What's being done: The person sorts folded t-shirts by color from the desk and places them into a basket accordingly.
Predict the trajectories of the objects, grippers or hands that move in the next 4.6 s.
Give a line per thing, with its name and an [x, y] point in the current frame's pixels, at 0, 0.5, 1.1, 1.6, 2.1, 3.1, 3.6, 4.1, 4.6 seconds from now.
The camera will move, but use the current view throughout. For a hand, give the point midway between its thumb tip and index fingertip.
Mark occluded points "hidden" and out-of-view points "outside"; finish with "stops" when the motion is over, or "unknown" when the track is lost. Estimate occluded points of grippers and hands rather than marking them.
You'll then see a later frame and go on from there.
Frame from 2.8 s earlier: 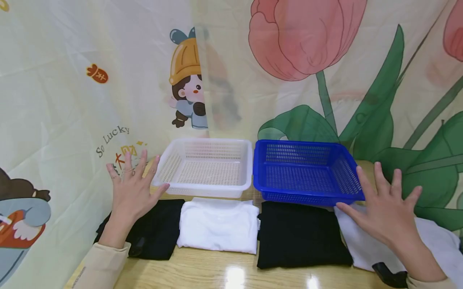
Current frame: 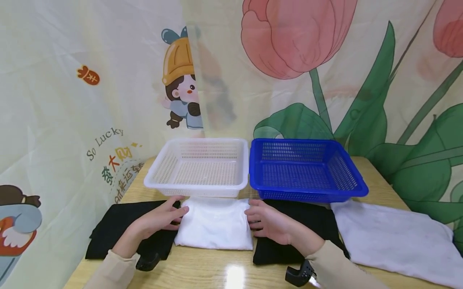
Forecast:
small folded white t-shirt: [214, 223] [214, 224] [214, 225] [213, 225] [208, 220] [196, 176] [201, 161] stops
left hand: [185, 204] [188, 204] [194, 212] [195, 214] [187, 209] [172, 166] [179, 151] stops
right hand: [246, 208] [243, 209] [233, 213] [229, 216] [226, 213] [216, 170] [218, 156] stops

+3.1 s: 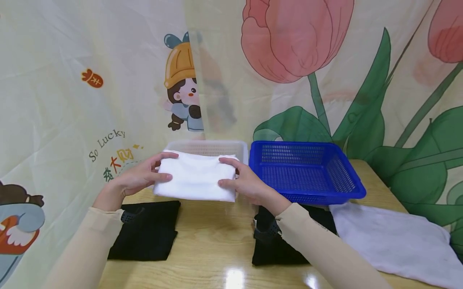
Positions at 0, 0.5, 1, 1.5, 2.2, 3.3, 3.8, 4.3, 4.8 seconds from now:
small folded white t-shirt: [196, 177] [201, 163] [201, 162] [201, 162] [201, 164] [201, 171] stops
left hand: [173, 168] [180, 153] [181, 154] [181, 155] [183, 158] [184, 165] [184, 161] [184, 158] [185, 146]
right hand: [216, 171] [218, 157] [218, 158] [217, 158] [219, 161] [218, 165] [217, 164] [215, 159] [225, 141]

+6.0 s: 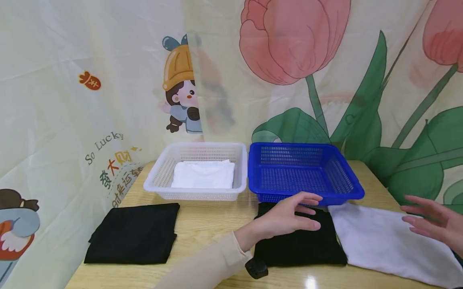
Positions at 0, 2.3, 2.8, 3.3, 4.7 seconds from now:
large folded white t-shirt: [394, 242] [387, 244] [387, 247] [386, 245] [295, 220]
left hand: [319, 213] [359, 236] [360, 237] [358, 233] [265, 205]

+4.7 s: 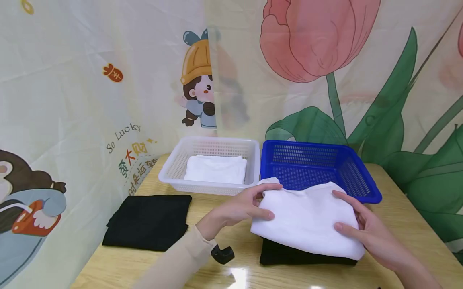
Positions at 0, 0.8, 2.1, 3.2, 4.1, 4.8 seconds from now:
large folded white t-shirt: [308, 219] [250, 186] [213, 160] [211, 163] [211, 166] [212, 167]
left hand: [277, 202] [225, 172] [194, 150] [194, 157] [195, 162] [196, 163]
right hand: [335, 207] [273, 177] [231, 155] [229, 161] [229, 164] [229, 165]

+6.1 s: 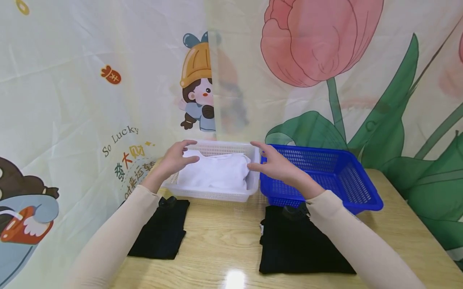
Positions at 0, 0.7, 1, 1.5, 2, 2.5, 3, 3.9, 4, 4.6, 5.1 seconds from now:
folded black t-shirt: [304, 241] [304, 241] [304, 241] [304, 241] [304, 241] [302, 242] [302, 242] [312, 238] [316, 235] [326, 185] [319, 172]
left hand: [195, 151] [227, 182] [242, 205] [255, 223] [267, 224] [276, 230] [279, 230] [288, 225] [291, 221] [301, 172] [297, 163]
right hand: [248, 154] [333, 189] [351, 207] [353, 231] [344, 231] [324, 235] [322, 236] [334, 229] [340, 225] [352, 178] [339, 165]

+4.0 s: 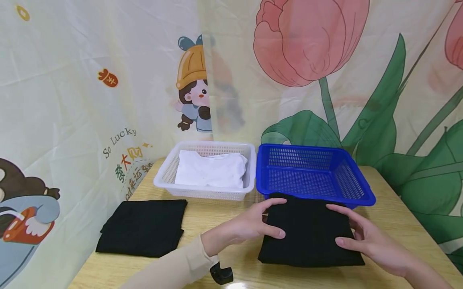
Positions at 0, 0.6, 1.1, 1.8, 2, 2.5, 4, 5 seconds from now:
folded black t-shirt: [310, 231] [319, 183] [313, 170] [307, 173] [306, 173] [305, 175] stops
left hand: [284, 218] [294, 170] [291, 161] [285, 164] [285, 165] [285, 166] [284, 169] [286, 164]
right hand: [332, 220] [344, 175] [332, 162] [323, 166] [323, 167] [322, 169] [322, 174] [321, 170]

